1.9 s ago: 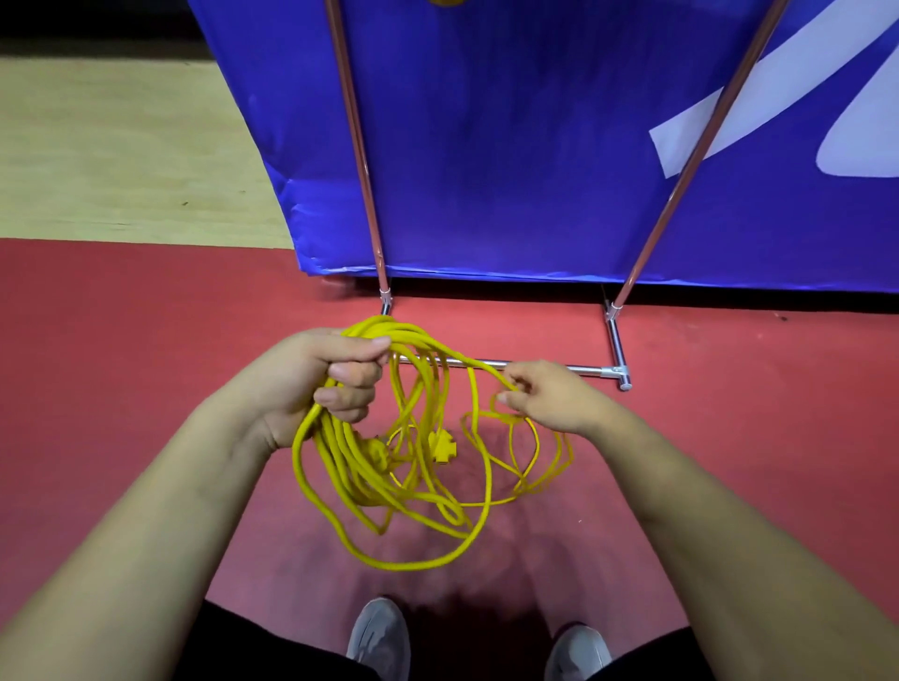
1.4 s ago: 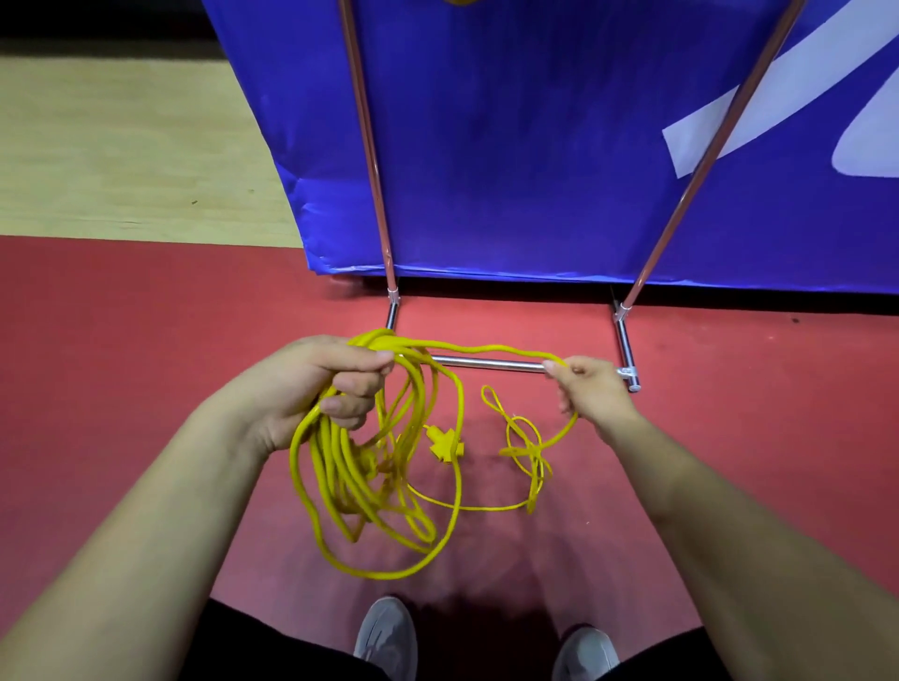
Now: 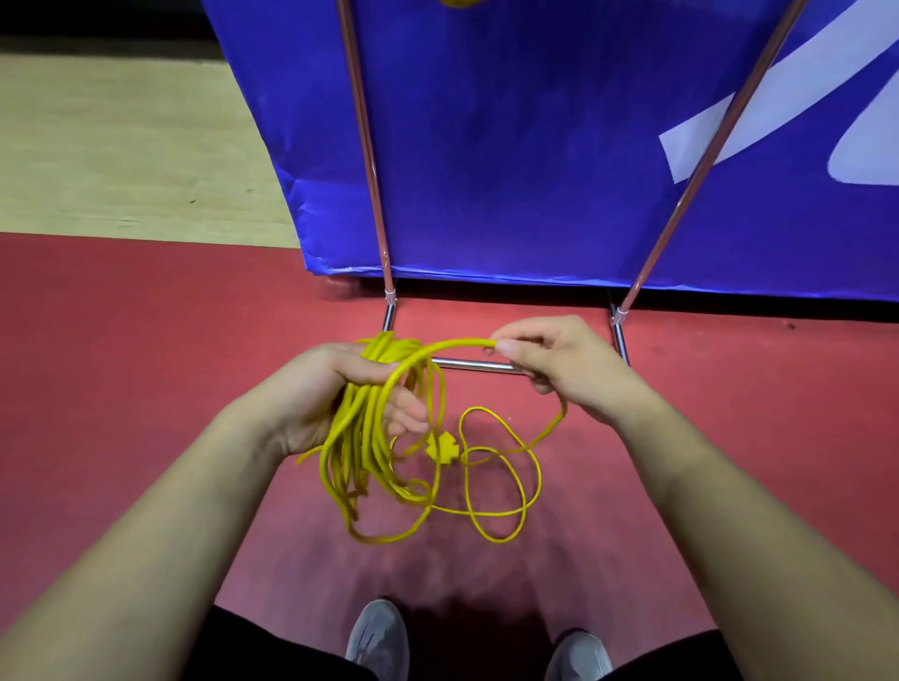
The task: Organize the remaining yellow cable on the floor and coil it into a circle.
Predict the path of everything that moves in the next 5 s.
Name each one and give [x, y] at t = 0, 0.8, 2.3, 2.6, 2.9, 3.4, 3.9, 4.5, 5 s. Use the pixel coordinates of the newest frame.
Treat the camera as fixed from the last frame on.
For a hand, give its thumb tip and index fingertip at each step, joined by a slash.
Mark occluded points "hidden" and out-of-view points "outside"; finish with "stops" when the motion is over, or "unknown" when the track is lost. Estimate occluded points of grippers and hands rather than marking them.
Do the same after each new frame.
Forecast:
yellow extension cable: [382, 438] [387, 455] [422, 423] [385, 354] [344, 379] [425, 424] [393, 418] [378, 409] [403, 454]
left hand: [401, 376]/[416, 387] [407, 389]/[425, 403] [431, 385]/[423, 400] [349, 293]/[352, 295] [364, 321]/[369, 322] [396, 339]/[388, 342] [381, 360]/[409, 379] [376, 348]/[363, 351] [418, 381]/[429, 389]
right hand: [497, 346]/[487, 349] [432, 392]/[430, 382] [495, 357]/[493, 363] [544, 421]/[548, 424] [498, 389]/[496, 394] [476, 369]/[481, 378] [488, 355]/[483, 371] [495, 403]/[506, 411] [426, 382]/[436, 391]

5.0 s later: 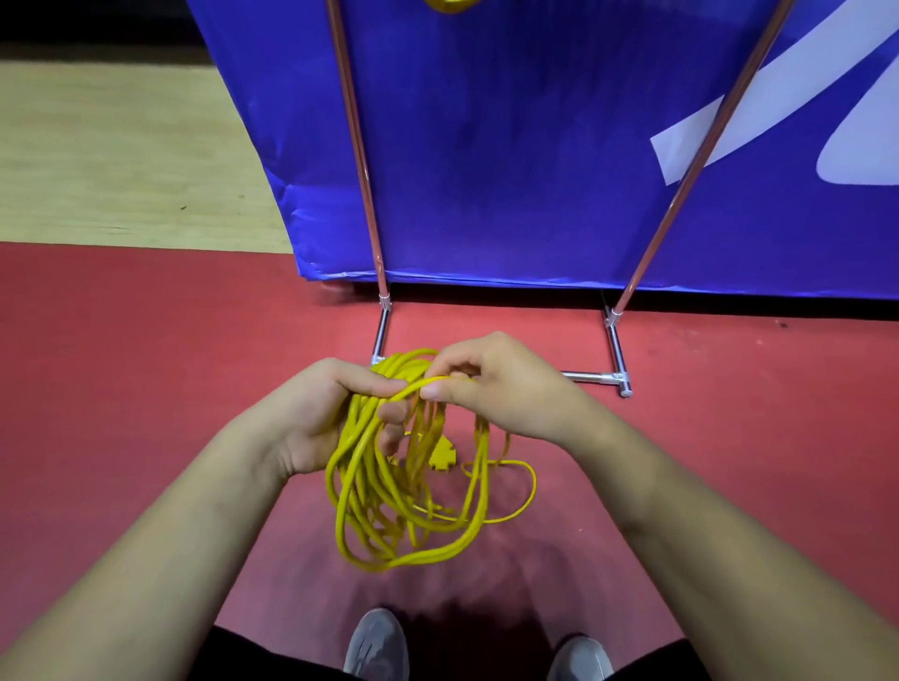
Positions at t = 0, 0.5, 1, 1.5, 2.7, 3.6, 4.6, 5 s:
yellow extension cable: [400, 463] [377, 467] [372, 400] [344, 406] [383, 440] [401, 451] [405, 469] [430, 463]
left hand: [415, 389]/[426, 397] [416, 409]/[410, 411] [352, 308]/[368, 327] [397, 371]/[402, 377] [395, 387]/[413, 393] [403, 398]/[403, 398] [409, 435]/[408, 425] [421, 418]/[423, 407]
right hand: [423, 390]/[433, 398] [486, 356]/[489, 364] [529, 421]/[536, 420] [432, 448]/[430, 459] [419, 384]/[402, 387] [421, 398]/[453, 406] [413, 420]/[411, 327] [453, 395]/[451, 381]

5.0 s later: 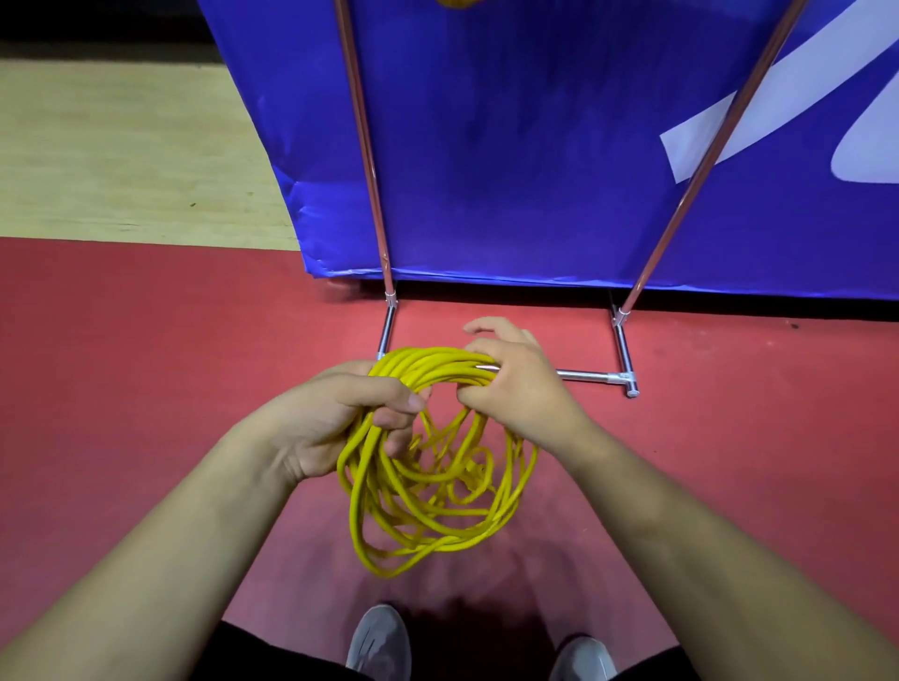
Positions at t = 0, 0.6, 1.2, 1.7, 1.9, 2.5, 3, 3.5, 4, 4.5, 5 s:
yellow extension cable: [433, 461] [424, 421] [441, 430] [463, 428] [470, 421] [463, 431] [421, 398] [365, 386] [356, 380] [414, 401] [383, 414]
left hand: [424, 415]/[426, 404] [422, 411]/[425, 372] [422, 374]/[420, 361] [392, 381]/[380, 377] [412, 395]/[409, 386] [443, 392]/[438, 390] [394, 347]/[363, 351] [360, 328]/[333, 354] [367, 332]/[376, 335] [401, 342]/[382, 353] [407, 377]/[416, 382]
right hand: [456, 392]/[455, 378] [483, 401]/[483, 372] [494, 379]/[496, 372] [535, 365]/[550, 369] [542, 370]/[546, 366] [528, 374]/[534, 375] [496, 387]/[510, 394] [534, 361]/[538, 362] [462, 430]/[460, 435] [493, 418]/[512, 425] [442, 378]/[441, 390]

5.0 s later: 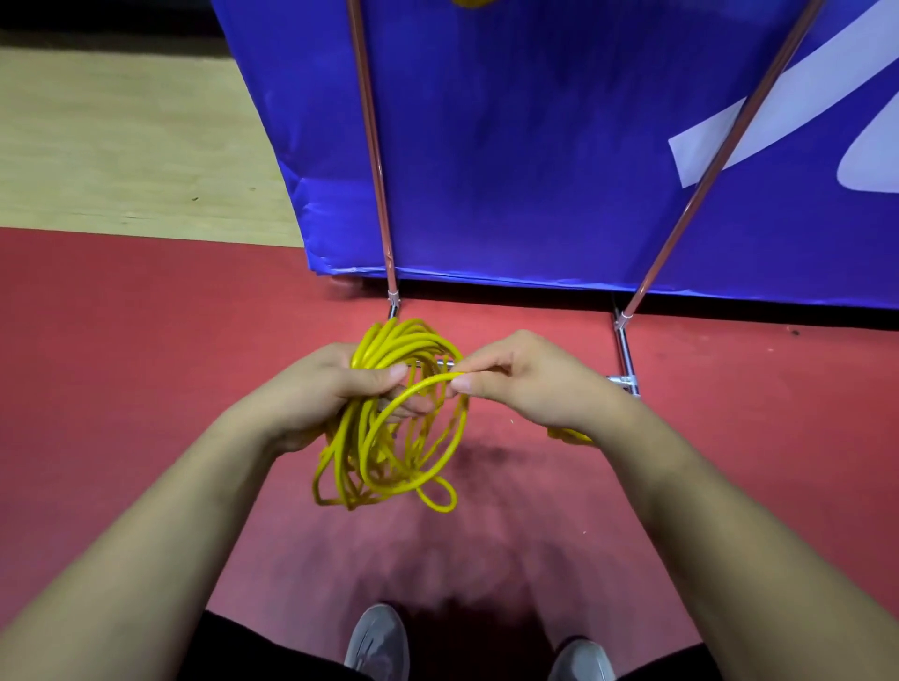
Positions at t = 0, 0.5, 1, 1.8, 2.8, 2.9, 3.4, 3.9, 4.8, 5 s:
yellow extension cable: [393, 414] [399, 401] [410, 458] [438, 438] [423, 419] [419, 415] [414, 407] [425, 426] [442, 422] [442, 406]
left hand: [420, 378]/[426, 383] [408, 353]/[383, 368] [439, 437]/[421, 434] [425, 419]/[441, 391] [404, 359]/[402, 355] [399, 355]/[399, 349] [402, 361]/[397, 321] [412, 366]/[424, 322] [460, 391]/[468, 344] [426, 367]/[439, 323]
right hand: [453, 379]/[452, 392] [509, 408]/[515, 418] [464, 384]/[457, 393] [475, 368]/[441, 363] [438, 396]/[471, 396] [432, 395]/[461, 387] [447, 371]/[473, 372] [468, 370]/[479, 343] [499, 401]/[490, 340] [498, 400]/[496, 349]

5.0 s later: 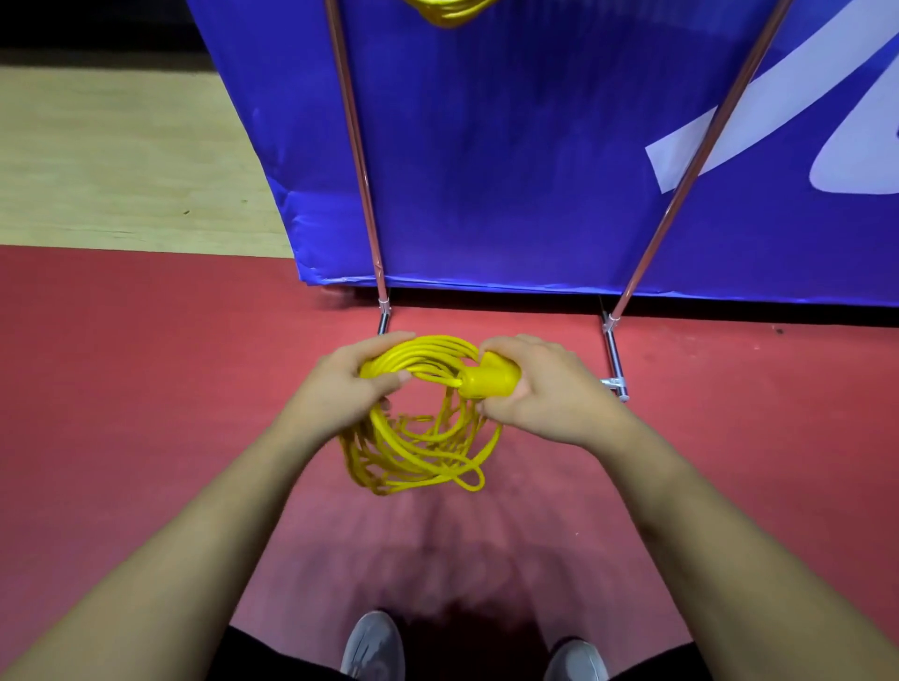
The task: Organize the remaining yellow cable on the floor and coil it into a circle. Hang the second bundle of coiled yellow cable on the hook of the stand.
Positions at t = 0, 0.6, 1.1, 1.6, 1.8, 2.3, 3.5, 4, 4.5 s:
yellow extension cable: [424, 413] [442, 436] [509, 386] [588, 249] [612, 145] outside outside outside outside
left hand: [408, 375]/[420, 332] [446, 385]/[467, 340] [466, 328]/[503, 250] [581, 139]/[630, 65] [587, 85]/[636, 7] outside outside outside outside
right hand: [478, 405]/[475, 356] [454, 401]/[460, 336] [554, 320]/[550, 298] [657, 148]/[661, 90] [666, 84]/[668, 32] outside outside outside outside

